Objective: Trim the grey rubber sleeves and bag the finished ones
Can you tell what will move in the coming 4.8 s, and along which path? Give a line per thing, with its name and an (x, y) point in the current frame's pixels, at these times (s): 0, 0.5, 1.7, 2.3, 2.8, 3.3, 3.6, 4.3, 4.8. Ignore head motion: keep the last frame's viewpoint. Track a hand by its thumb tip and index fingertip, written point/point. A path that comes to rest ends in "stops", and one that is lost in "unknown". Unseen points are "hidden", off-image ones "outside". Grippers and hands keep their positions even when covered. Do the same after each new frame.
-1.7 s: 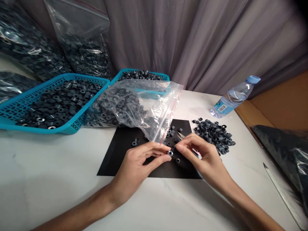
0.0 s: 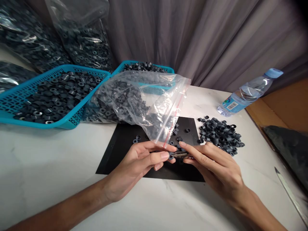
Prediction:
left hand: (170, 153)/(175, 150) (170, 153)/(175, 151) (172, 156)/(176, 151) (173, 153)/(175, 150) (173, 154)/(173, 153) (173, 156)/(173, 155) (174, 157)/(174, 157) (175, 158)/(175, 159) (174, 157)/(174, 156)

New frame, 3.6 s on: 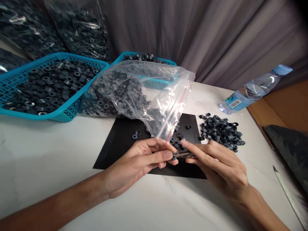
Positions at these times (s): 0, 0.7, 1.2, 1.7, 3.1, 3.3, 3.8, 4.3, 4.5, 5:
purple-handled thread snips: (190, 155) (190, 155) (194, 154) (190, 155) (209, 132) (210, 149) (207, 157) stops
grey rubber sleeve: (174, 157) (174, 157) (173, 155) (174, 155) (175, 155) (169, 163) (166, 161) (163, 160) stops
left hand: (175, 153)/(175, 153) (175, 155)/(175, 155) (175, 153)/(175, 152) (175, 153)/(175, 151) (177, 157)/(175, 152) (173, 166)/(173, 164) (163, 155)/(169, 156) (163, 141)/(170, 135) (165, 141)/(171, 137) (166, 143)/(165, 141)
right hand: (193, 157)/(185, 143) (193, 157)/(185, 143) (194, 157)/(187, 141) (191, 157)/(183, 143) (204, 137)/(203, 135) (200, 145)/(203, 145) (194, 139)/(195, 138) (192, 134)/(188, 133) (190, 144)/(189, 145) (187, 153)/(185, 157)

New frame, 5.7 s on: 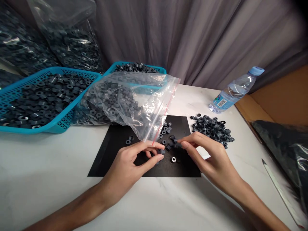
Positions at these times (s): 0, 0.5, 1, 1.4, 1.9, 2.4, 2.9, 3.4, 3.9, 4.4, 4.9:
grey rubber sleeve: (163, 151) (168, 154) (168, 152) (166, 150) hidden hidden hidden hidden hidden hidden hidden
grey rubber sleeve: (179, 145) (177, 146) (175, 147) (174, 148) (173, 149) hidden hidden hidden hidden hidden hidden
left hand: (162, 156)/(163, 149) (167, 158)/(170, 153) (168, 155)/(168, 150) (166, 155)/(165, 149) (155, 146)/(157, 143) (154, 147)/(157, 147) (152, 149)/(155, 147) (142, 142)/(148, 140) (143, 146)/(149, 143) (137, 141)/(143, 142) (137, 142)/(144, 142)
right hand: (184, 146)/(178, 149) (172, 157)/(171, 159) (174, 158)/(173, 156) (178, 148)/(177, 151) (179, 151)/(173, 150) (170, 159)/(162, 153) (168, 156)/(161, 146) (165, 153)/(158, 139) (162, 150)/(156, 140) (160, 157)/(154, 148) (156, 151)/(152, 143)

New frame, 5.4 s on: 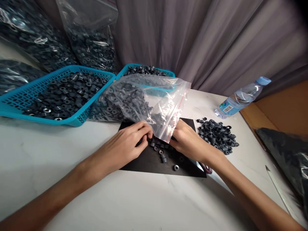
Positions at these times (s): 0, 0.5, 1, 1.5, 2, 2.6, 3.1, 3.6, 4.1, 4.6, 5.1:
clear zip bag of grey sleeves: (141, 103) (141, 99) (140, 95) (141, 100) stops
left hand: (146, 136)/(151, 137) (146, 122)/(151, 121) (146, 118)/(148, 118) (152, 136)/(153, 131) (150, 136)/(151, 134) (154, 138)/(156, 134) (158, 134)/(157, 133) (153, 129)/(151, 129) (152, 140)/(154, 138) (152, 135)/(153, 136) (157, 131)/(157, 128)
right hand: (165, 137)/(159, 134) (164, 133)/(157, 129) (166, 133)/(162, 133) (171, 139)/(167, 137) (173, 137)/(172, 138) (160, 135)/(160, 134) (159, 130)/(158, 131) (170, 118)/(172, 119) (166, 125)/(164, 125) (169, 120)/(170, 124) (161, 125)/(157, 125)

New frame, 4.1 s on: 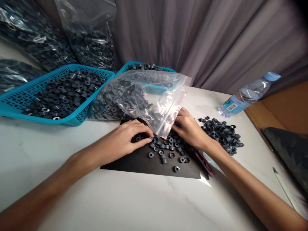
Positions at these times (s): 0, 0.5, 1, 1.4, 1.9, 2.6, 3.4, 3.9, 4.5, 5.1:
left hand: (152, 140)/(154, 138) (151, 135)/(153, 136) (156, 131)/(156, 128) (154, 132)/(154, 133) (154, 131)/(153, 135) (153, 134)/(155, 134) (162, 140)/(162, 134) (160, 140)/(161, 133) (159, 133)/(159, 131) (158, 131)/(157, 131)
right hand: (166, 124)/(164, 124) (169, 119)/(170, 123) (160, 125)/(157, 125) (174, 131)/(175, 133) (162, 132)/(160, 132) (159, 131)/(164, 134) (167, 127)/(168, 127) (168, 127)/(168, 128) (160, 133)/(158, 135) (164, 128)/(162, 129)

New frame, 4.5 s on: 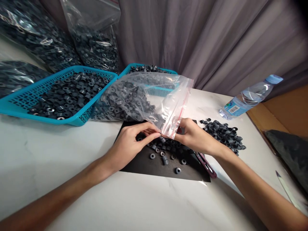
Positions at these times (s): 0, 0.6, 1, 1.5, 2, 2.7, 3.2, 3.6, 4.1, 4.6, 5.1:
left hand: (161, 134)/(161, 132) (160, 132)/(159, 132) (154, 120)/(157, 121) (153, 126)/(157, 121) (155, 128)/(160, 124) (158, 131)/(159, 129) (157, 131)/(159, 130) (158, 132)/(158, 131) (156, 135)/(153, 135) (156, 134)/(155, 130) (157, 133)/(158, 130)
right hand: (162, 134)/(159, 136) (166, 129)/(164, 130) (171, 123)/(168, 124) (169, 127)/(163, 129) (166, 126)/(162, 125) (162, 128)/(157, 127) (163, 129)/(159, 130) (164, 130)/(158, 129) (173, 121)/(172, 124) (165, 128)/(166, 131) (164, 129)/(163, 131)

